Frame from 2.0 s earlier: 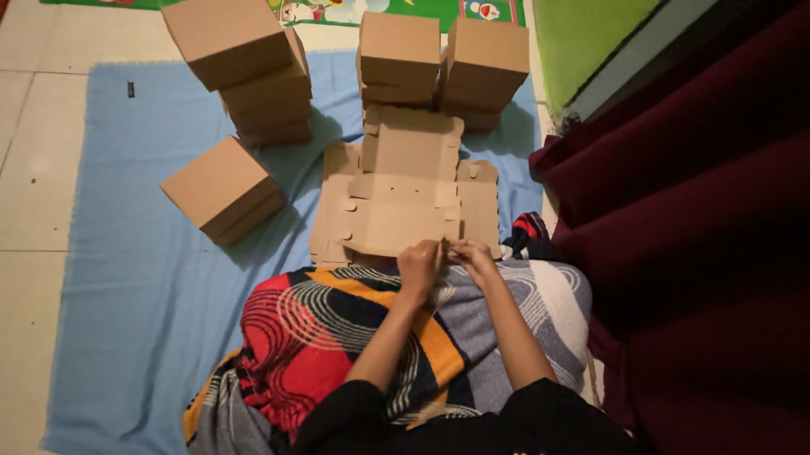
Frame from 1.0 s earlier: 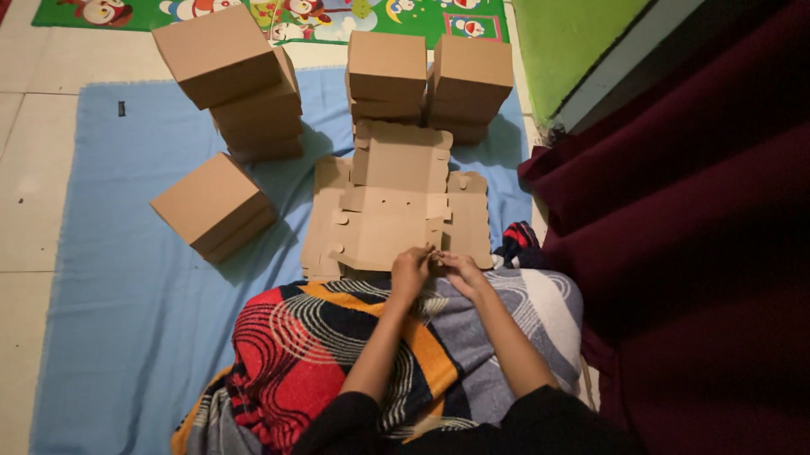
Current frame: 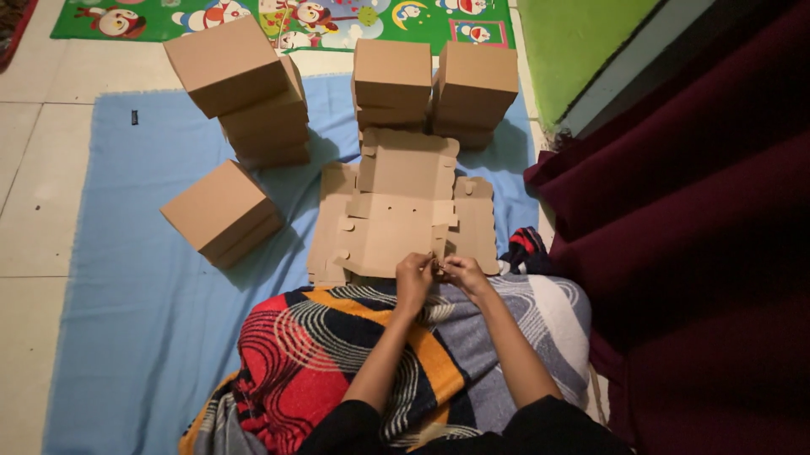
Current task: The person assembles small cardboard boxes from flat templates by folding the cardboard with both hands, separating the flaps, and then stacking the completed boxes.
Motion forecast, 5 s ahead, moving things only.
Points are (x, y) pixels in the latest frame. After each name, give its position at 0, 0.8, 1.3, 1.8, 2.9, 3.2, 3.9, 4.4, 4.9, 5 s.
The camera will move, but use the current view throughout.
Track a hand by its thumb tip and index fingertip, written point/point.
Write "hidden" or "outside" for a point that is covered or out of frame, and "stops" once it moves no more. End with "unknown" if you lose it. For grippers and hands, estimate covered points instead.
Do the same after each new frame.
left hand: (432, 263)/(434, 260) (431, 267)/(434, 261) (430, 270)/(426, 271) (425, 273)/(422, 269) (433, 272)/(428, 270) (432, 270)/(426, 267) (432, 268)/(429, 265) (420, 267)/(425, 262) (381, 250)/(371, 236) (366, 250)/(344, 238)

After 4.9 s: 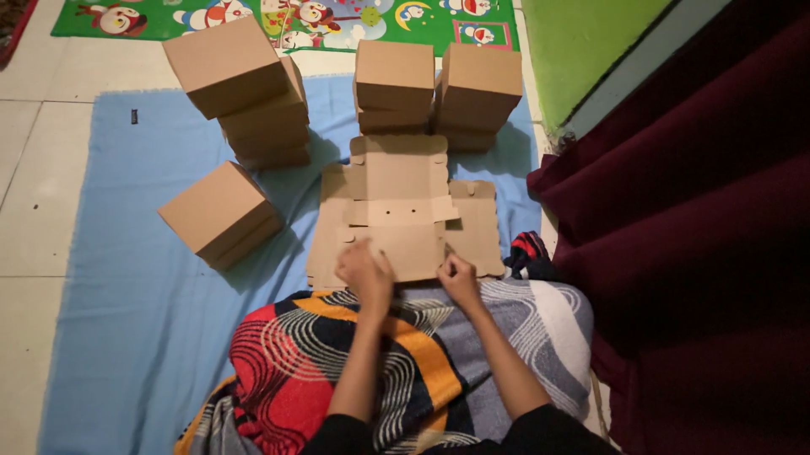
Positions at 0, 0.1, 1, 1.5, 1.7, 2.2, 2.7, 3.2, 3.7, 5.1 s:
brown cardboard box template with scalloped lid: (400, 214) (405, 212) (419, 215) (433, 211) stops
left hand: (381, 253)/(372, 238) (367, 253)/(345, 241) (384, 262)/(368, 255) (396, 270)/(391, 262) (401, 276)/(404, 274) (411, 273)/(411, 270) (410, 267)/(411, 266) (414, 266)/(409, 270) (415, 267)/(413, 266) (423, 268)/(419, 265)
right hand: (441, 271)/(450, 274) (450, 265)/(455, 269) (448, 254)/(460, 233) (447, 275)/(446, 252) (429, 275)/(424, 268) (434, 272)/(429, 270) (432, 270)/(425, 260) (429, 274)/(420, 257) (430, 271)/(426, 266) (432, 280)/(424, 260)

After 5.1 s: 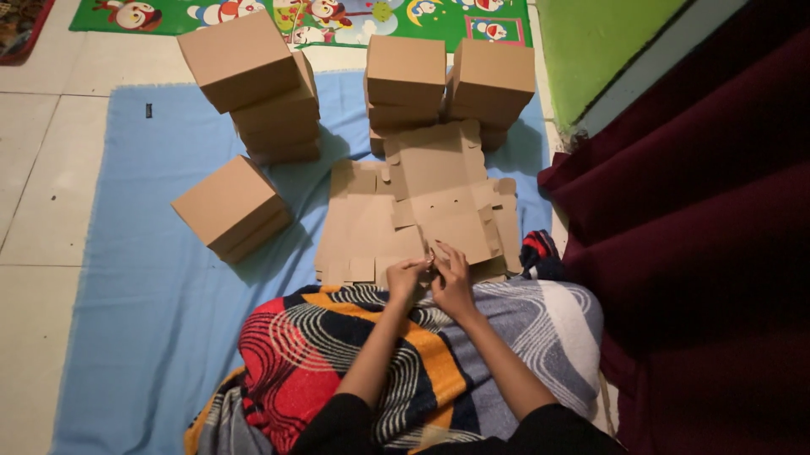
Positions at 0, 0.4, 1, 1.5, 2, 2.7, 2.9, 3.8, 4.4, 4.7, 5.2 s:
brown cardboard box template with scalloped lid: (443, 205) (443, 207) (413, 212) (422, 226) (411, 238) (448, 226) (444, 221) (436, 228) (436, 228) (437, 228) (461, 223)
left hand: (427, 262)/(423, 260) (429, 256)/(431, 257) (391, 263)/(377, 231) (382, 240)/(382, 215) (443, 228)/(442, 211) (455, 253)/(455, 249) (451, 253)/(449, 253) (454, 261)/(458, 259) (458, 262)/(456, 257) (440, 253)/(438, 250) (423, 242)/(407, 228)
right hand: (436, 275)/(428, 255) (440, 264)/(438, 263) (471, 245)/(480, 240) (446, 274)/(460, 227) (437, 289)/(441, 250) (472, 258)/(472, 257) (464, 251)/(467, 249) (461, 248)/(464, 250) (461, 246)/(463, 251) (451, 251)/(456, 256) (479, 254)/(487, 261)

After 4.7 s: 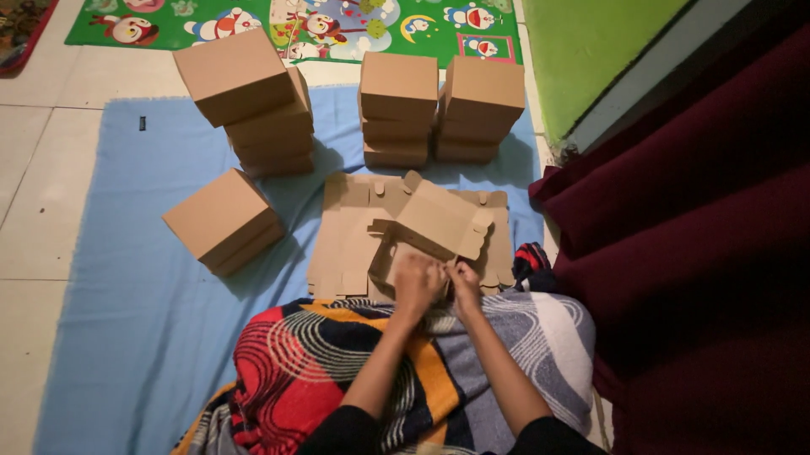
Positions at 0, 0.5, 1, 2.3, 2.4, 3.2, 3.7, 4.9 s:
brown cardboard box template with scalloped lid: (432, 243) (456, 238) (471, 258) (482, 277) (482, 277) (460, 248) (457, 253) (458, 256)
left hand: (434, 267)/(433, 265) (418, 256)/(402, 242) (436, 269)/(439, 253) (457, 299)/(466, 273) (458, 299)/(466, 275) (424, 266)/(425, 256) (414, 265)/(410, 263) (416, 266)/(413, 265)
right hand: (445, 265)/(450, 270) (473, 268)/(481, 275) (455, 273)/(454, 248) (496, 254)/(504, 249) (498, 254)/(505, 250) (428, 263)/(427, 261) (431, 268)/(428, 263) (433, 270)/(429, 265)

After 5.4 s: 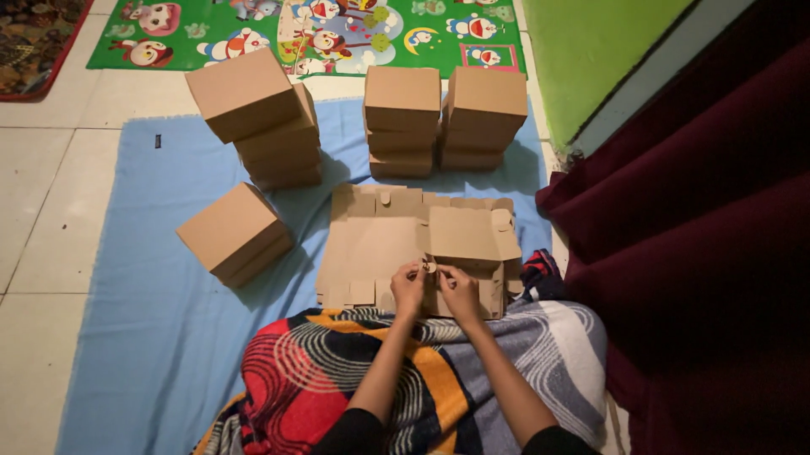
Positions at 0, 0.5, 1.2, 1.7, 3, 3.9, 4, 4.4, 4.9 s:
brown cardboard box template with scalloped lid: (467, 259) (469, 258) (470, 261) (466, 259) (411, 266) (418, 260) stops
left hand: (424, 266)/(420, 268) (424, 268)/(421, 268) (432, 271)/(430, 266) (428, 270)/(426, 259) (434, 280)/(429, 284) (441, 282)/(443, 278) (442, 284)/(444, 279) (447, 289)/(452, 279) (445, 292)/(457, 277)
right hand: (442, 276)/(437, 268) (441, 278)/(435, 267) (438, 283)/(432, 265) (458, 279)/(446, 273) (437, 280)/(439, 270) (463, 278)/(462, 277) stops

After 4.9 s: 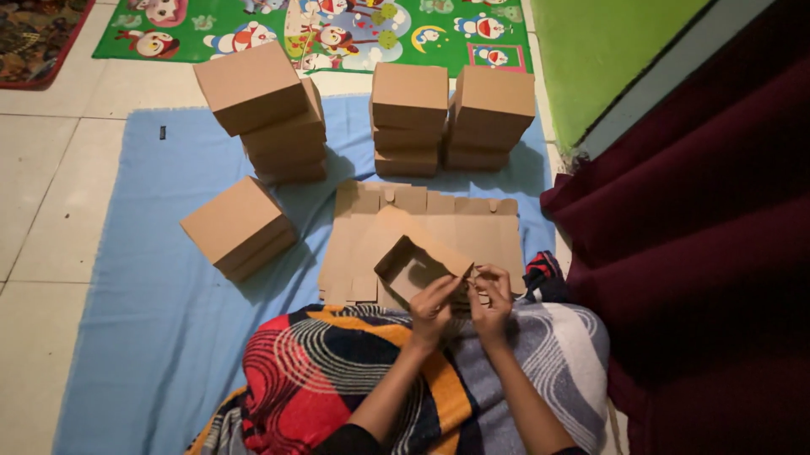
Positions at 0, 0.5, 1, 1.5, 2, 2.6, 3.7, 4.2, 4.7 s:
brown cardboard box template with scalloped lid: (424, 260) (422, 261) (429, 265) (460, 273) (463, 270) (470, 277) (460, 274) stops
left hand: (448, 295)/(460, 281) (447, 288)/(454, 280) (455, 297)/(456, 283) (412, 267)/(415, 258) (410, 261)/(417, 256) (412, 264)/(422, 257) (414, 262)/(417, 259) stops
right hand: (468, 282)/(468, 283) (467, 286)/(467, 287) (472, 284)/(484, 277) (507, 273)/(513, 249) (440, 284)/(439, 277) (443, 269)/(446, 267) (432, 270)/(430, 264) stops

